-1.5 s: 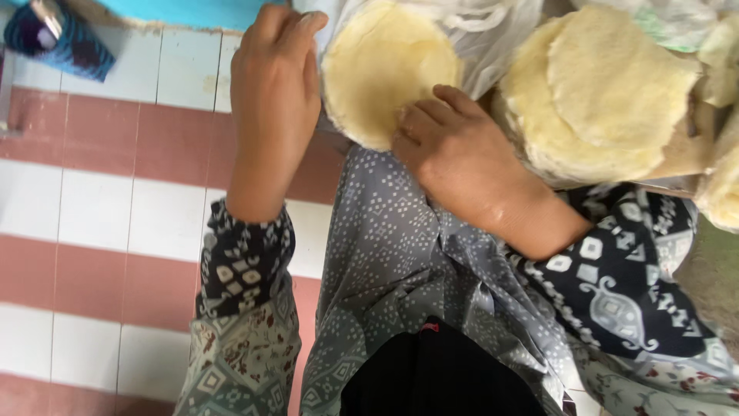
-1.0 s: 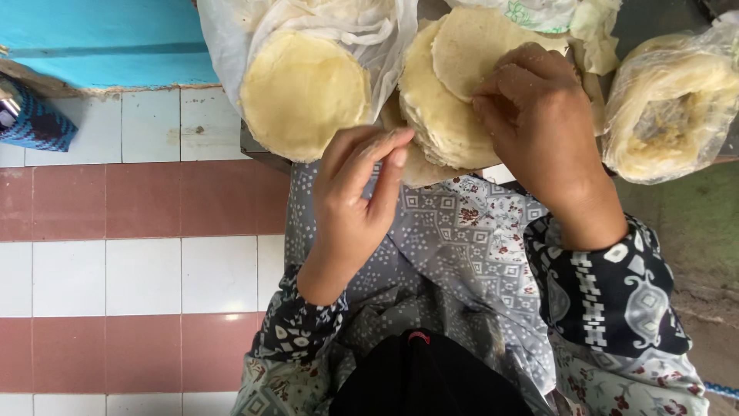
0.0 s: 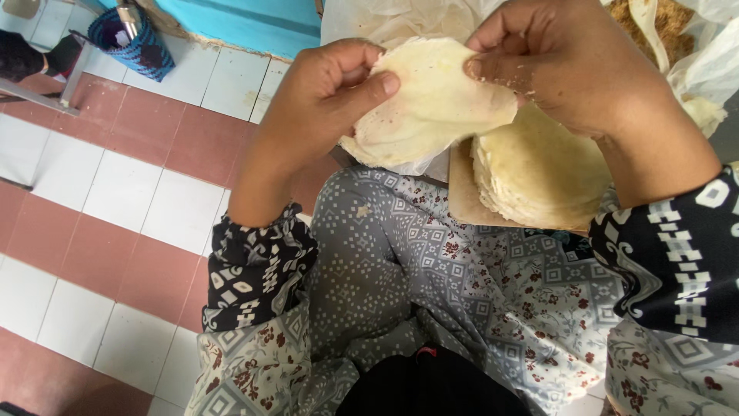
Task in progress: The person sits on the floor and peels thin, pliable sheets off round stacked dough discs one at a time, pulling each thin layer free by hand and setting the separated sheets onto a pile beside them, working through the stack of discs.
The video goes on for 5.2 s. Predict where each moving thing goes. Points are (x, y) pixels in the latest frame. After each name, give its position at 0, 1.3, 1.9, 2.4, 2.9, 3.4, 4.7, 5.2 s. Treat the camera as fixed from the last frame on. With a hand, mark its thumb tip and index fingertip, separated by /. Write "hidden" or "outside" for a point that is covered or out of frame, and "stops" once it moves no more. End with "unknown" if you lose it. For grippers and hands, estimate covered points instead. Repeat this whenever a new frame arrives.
thin round dough sheet: (430, 102) (403, 105) (406, 89) (405, 95) (384, 106) stops
thin round dough sheet: (543, 162) (543, 162) (543, 162) (543, 162) (543, 162) (533, 142) (547, 158) (545, 158)
left hand: (398, 82)/(403, 79) (378, 62)/(373, 50) (392, 102)/(401, 71) (406, 140)/(410, 81) (478, 190)/(482, 171) (490, 217)/(498, 200) (493, 204)/(511, 189) (485, 208)/(494, 201)
right hand: (475, 71)/(471, 66) (443, 74)/(444, 59) (421, 149)/(420, 142) (427, 180)/(416, 166) (515, 202)/(522, 188) (524, 180)/(526, 172) (526, 206)/(527, 197) (529, 204)/(529, 198)

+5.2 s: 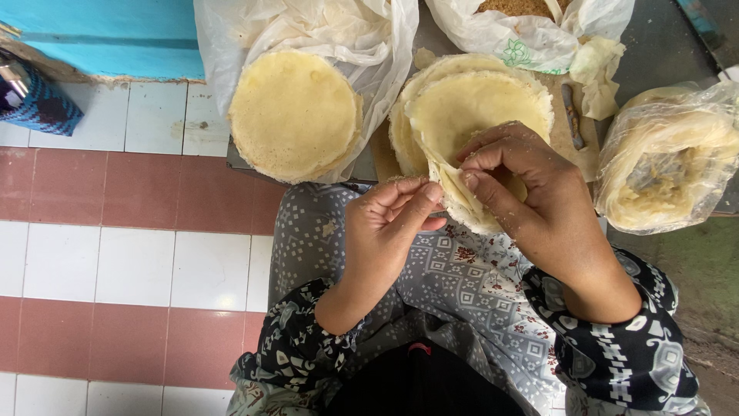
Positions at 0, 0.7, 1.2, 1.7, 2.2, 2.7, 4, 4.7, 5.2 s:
thin round dough sheet: (478, 127) (475, 122) (483, 127) (508, 140) (527, 151) (687, 23) (309, 120) (292, 112) (292, 112)
thin round dough sheet: hidden hidden hidden hidden (427, 148) (532, 103) (515, 130) (515, 130) (500, 125)
left hand: (431, 192)/(440, 183) (449, 203)/(447, 190) (451, 177)/(447, 157) (473, 202)/(464, 190) (377, 122)/(385, 130) (491, 27)/(484, 32) (293, 102)/(281, 89) (276, 107)/(239, 76) (414, 157)/(411, 147)
right hand: (470, 179)/(469, 173) (455, 175)/(458, 162) (477, 180)/(473, 170) (494, 166)/(504, 137) (569, 135)/(563, 116) outside (366, 96)/(363, 80) (372, 93)/(381, 87) (472, 175)/(479, 164)

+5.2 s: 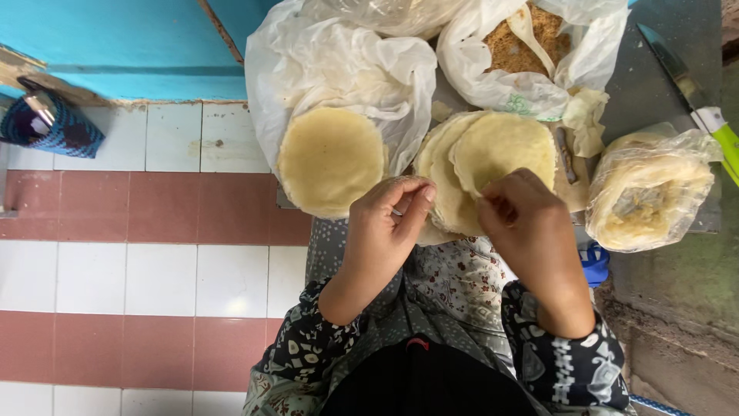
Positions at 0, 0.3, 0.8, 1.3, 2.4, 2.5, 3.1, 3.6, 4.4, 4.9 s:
thin round dough sheet: (503, 156) (488, 187) (491, 193) (485, 200) (478, 198) (496, 200) (500, 218) (597, 184) (391, 234) (333, 131)
left hand: (431, 191)/(428, 181) (441, 191)/(455, 199) (459, 235)/(458, 212) (441, 226)/(445, 218) (438, 218)/(446, 220) (465, 245)/(469, 238) (482, 205)/(475, 201) (469, 124)/(469, 118) (390, 194)/(397, 159) (303, 117)/(298, 104)
right hand: (481, 202)/(487, 193) (473, 260)/(475, 243) (477, 245)/(482, 216) (487, 230)/(493, 209) (517, 222)/(501, 219) (506, 225)/(501, 205) (522, 214)/(527, 192) (675, 182)/(662, 169) (421, 187)/(409, 183) (361, 115)/(359, 94)

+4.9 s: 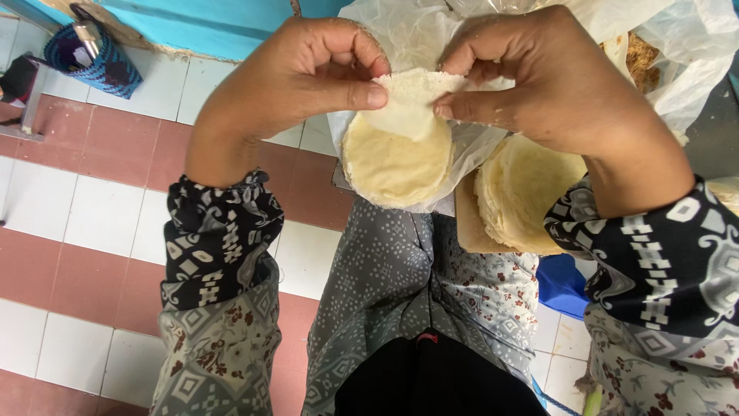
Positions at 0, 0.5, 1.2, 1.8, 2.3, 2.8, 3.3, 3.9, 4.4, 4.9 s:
thin round dough sheet: (406, 121) (395, 100) (398, 146) stops
thin round dough sheet: (545, 185) (545, 185) (545, 185) (559, 168) (541, 201) (570, 204) (554, 207) (536, 221) (536, 227) (546, 221)
left hand: (381, 101)/(378, 87) (373, 124)/(376, 119) (370, 212)/(367, 196) (481, 216)/(482, 205) (472, 199)/(482, 198) (515, 250)/(525, 229) (498, 229)/(503, 215) (481, 220)/(484, 211) (476, 210)/(489, 183) (482, 191)/(488, 189)
right hand: (441, 111)/(444, 89) (436, 132)/(429, 126) (446, 220)/(430, 207) (518, 218)/(523, 208) (511, 267)/(515, 249) (531, 235)/(537, 222) (510, 241)/(512, 227) (526, 244)/(526, 239) (545, 240)/(555, 232) (575, 247)/(571, 217)

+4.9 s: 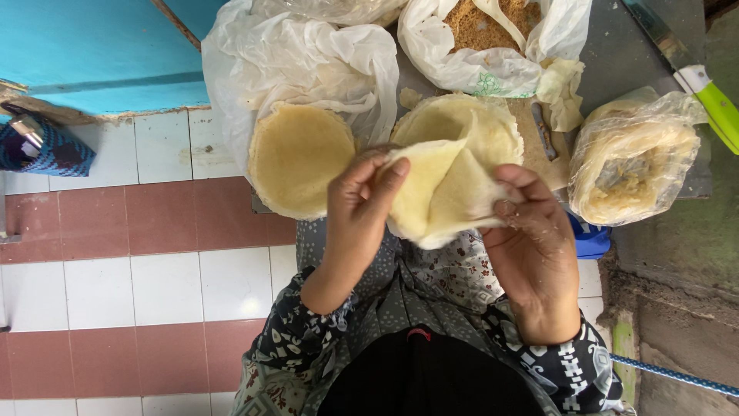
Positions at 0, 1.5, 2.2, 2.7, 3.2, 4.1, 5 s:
thin round dough sheet: (460, 187) (656, 157) (290, 79) (310, 156) (266, 70) (310, 166) (298, 156)
thin round dough sheet: hidden (514, 149) (393, 160) stops
left hand: (406, 172)/(414, 168) (516, 116)/(496, 74) (262, 88)/(261, 81) (298, 199)/(295, 193) (233, 77)/(231, 68) (327, 213)/(317, 196) (358, 232)/(349, 194)
right hand: (508, 201)/(500, 172) (701, 165)/(697, 157) (337, 64)/(326, 63) (353, 192)/(344, 187) (312, 40)/(301, 40) (380, 161)/(358, 161) (389, 108)/(382, 96)

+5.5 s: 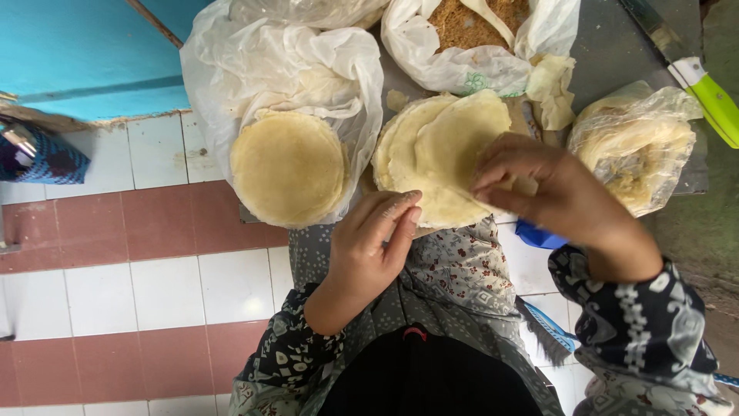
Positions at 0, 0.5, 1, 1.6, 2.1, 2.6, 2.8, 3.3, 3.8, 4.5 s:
thin round dough sheet: (464, 141) (442, 168) (419, 179) (419, 199) (457, 170) (591, 148) (597, 31) (448, 142) stops
thin round dough sheet: hidden hidden hidden hidden (388, 177) (304, 207) (256, 208) (308, 204) (340, 184) (387, 244)
left hand: (417, 212)/(414, 193) (426, 190)/(409, 139) (395, 181)/(396, 164) (407, 198)/(402, 164) (354, 188)/(366, 183) (232, 211)/(242, 197) (210, 199)/(224, 190) (276, 204)/(287, 195) (285, 214)/(281, 203) (343, 235)/(385, 212)
right hand: (480, 197)/(476, 191) (465, 168)/(461, 159) (433, 171)/(428, 164) (442, 191)/(434, 154) (514, 171)/(518, 156) (678, 132)/(680, 94) (528, 105)/(538, 52) (369, 198)/(357, 157) (371, 190)/(362, 175) (427, 279)/(428, 241)

